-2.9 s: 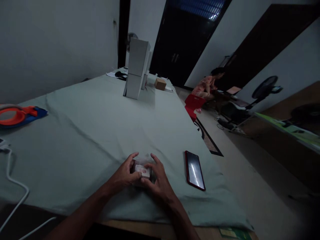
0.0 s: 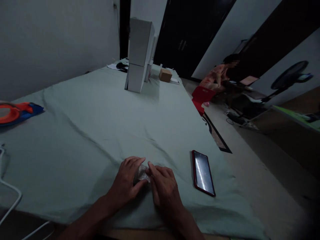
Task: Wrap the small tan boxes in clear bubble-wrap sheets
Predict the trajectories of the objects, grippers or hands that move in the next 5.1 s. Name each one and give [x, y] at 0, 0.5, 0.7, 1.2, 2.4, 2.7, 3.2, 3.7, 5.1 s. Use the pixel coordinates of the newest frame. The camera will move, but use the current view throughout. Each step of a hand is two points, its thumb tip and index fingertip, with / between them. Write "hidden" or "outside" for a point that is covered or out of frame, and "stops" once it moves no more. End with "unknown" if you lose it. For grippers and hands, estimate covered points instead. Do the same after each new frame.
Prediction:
left hand: [145, 177]/[146, 160] [143, 177]/[145, 173] [143, 178]/[145, 172] [142, 179]/[143, 173] [142, 179]/[144, 173] [142, 178]/[144, 172] [141, 178]/[142, 167] [139, 177]/[145, 169] [138, 178]/[141, 171]
right hand: [154, 178]/[150, 162] [160, 178]/[157, 163] [156, 178]/[151, 163] [159, 174]/[154, 165] [150, 158]/[148, 160] [148, 165]/[146, 168] [150, 181]/[144, 172] [148, 179]/[144, 174] [147, 172]/[145, 165]

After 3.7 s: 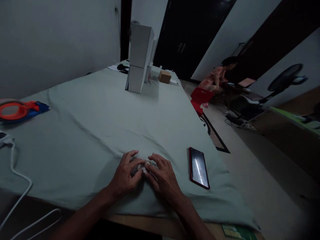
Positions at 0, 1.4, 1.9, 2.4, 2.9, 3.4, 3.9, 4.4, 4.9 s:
clear bubble-wrap sheet: [143, 167] [142, 165] [145, 163] [146, 157] [143, 160] [146, 156] [144, 155] [145, 156] [149, 155]
left hand: [139, 170]/[145, 162] [138, 170]/[141, 164] [138, 173]/[141, 154] [135, 174]/[144, 154] [137, 174]/[144, 161] [133, 169]/[139, 163] [137, 153]/[139, 141] [143, 144]/[144, 139] [144, 140]/[139, 134]
right hand: [148, 171]/[144, 166] [147, 165]/[145, 158] [151, 155]/[151, 145] [149, 146]/[147, 141] [153, 144]/[149, 141] [161, 134]/[159, 133] [150, 150]/[153, 137] [151, 152]/[154, 141] [163, 150]/[164, 144]

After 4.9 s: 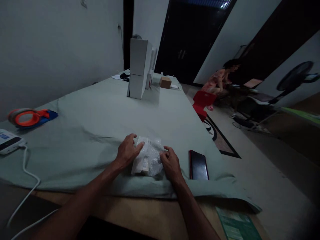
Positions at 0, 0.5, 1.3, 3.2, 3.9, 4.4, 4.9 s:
clear bubble-wrap sheet: [148, 157] [146, 156] [143, 158] [141, 163] [141, 163] [135, 163] [140, 170]
pale green tablecloth: [122, 134] [122, 134] [122, 134] [120, 140] [118, 141] [121, 140] [121, 140]
left hand: [142, 142]/[137, 137] [130, 143]/[131, 135] [130, 160]/[134, 152] outside outside outside unknown
right hand: [162, 152]/[162, 146] [161, 155]/[163, 147] [157, 173]/[152, 170] outside outside/[268, 239] [148, 170]/[146, 158] [144, 210]/[144, 217]

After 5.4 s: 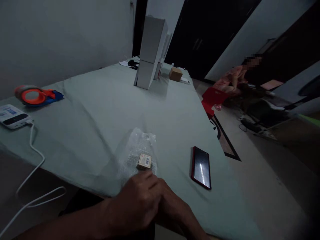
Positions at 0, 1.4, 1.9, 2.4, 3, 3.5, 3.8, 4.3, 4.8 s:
small tan box with barcode label: [145, 162] [145, 162] [145, 162] [145, 162] [177, 154] [183, 156] stops
clear bubble-wrap sheet: [138, 157] [146, 167] [144, 158] [143, 164] [145, 163] [139, 156] [140, 158] [141, 159] [143, 155]
left hand: [157, 195]/[158, 201] [136, 181]/[136, 171] [137, 177]/[137, 166] [145, 191]/[144, 168] [146, 192]/[146, 168] [144, 191]/[145, 167] [145, 192]/[146, 168] [144, 192]/[148, 166] [141, 169]/[141, 149]
right hand: [145, 198]/[143, 201] [161, 147]/[164, 134] [164, 147]/[166, 136] [157, 161]/[153, 150] [175, 157]/[179, 149] [159, 161]/[156, 153] [158, 162]/[155, 155] [154, 162]/[151, 157] [154, 166]/[152, 155]

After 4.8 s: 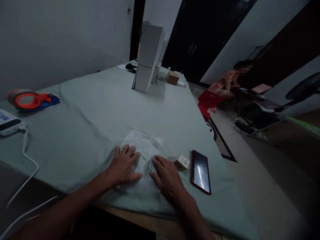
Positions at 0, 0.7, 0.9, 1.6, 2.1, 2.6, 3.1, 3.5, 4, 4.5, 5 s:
small tan box with barcode label: [182, 163] [182, 163] [181, 164] [148, 158] [139, 161] stops
clear bubble-wrap sheet: [142, 160] [137, 161] [137, 160] [140, 167] [137, 163] [139, 164] [136, 167] [138, 164] [139, 157] stops
left hand: [140, 175]/[140, 155] [156, 206]/[156, 172] [157, 205]/[156, 171] [132, 181]/[135, 160] [130, 183]/[133, 157] [127, 184]/[132, 157] [109, 185]/[124, 177] [117, 178]/[125, 173] [121, 176]/[124, 177] [124, 181]/[127, 177] [127, 177]/[133, 178]
right hand: [153, 172]/[152, 160] [177, 165]/[179, 154] [178, 163]/[181, 154] [147, 157]/[148, 151] [141, 169]/[143, 152] [142, 170]/[144, 154] [145, 172]/[146, 153] [145, 171]/[146, 155] [146, 173]/[146, 157] stops

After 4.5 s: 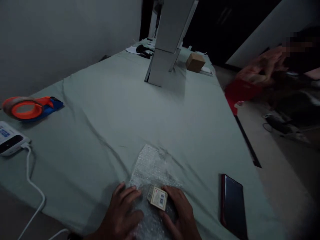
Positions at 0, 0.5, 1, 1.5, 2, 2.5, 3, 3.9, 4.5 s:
clear bubble-wrap sheet: [154, 187] [156, 195] [161, 190] [157, 179] [158, 180] [158, 183] [156, 180] [154, 178] [168, 181]
left hand: [137, 223]/[140, 215] [140, 222]/[148, 225] [152, 202]/[154, 203] [151, 197]/[152, 202] [152, 196]/[151, 201] [152, 194]/[156, 190] [141, 184]/[146, 173] [135, 184]/[134, 182] [152, 195]/[153, 194]
right hand: [164, 209]/[164, 189] [163, 211]/[164, 193] [176, 236]/[171, 193] [167, 198]/[166, 201] [165, 195]/[163, 196] [176, 211]/[171, 208] [160, 210]/[153, 198] [157, 209]/[149, 198] [158, 216]/[154, 205]

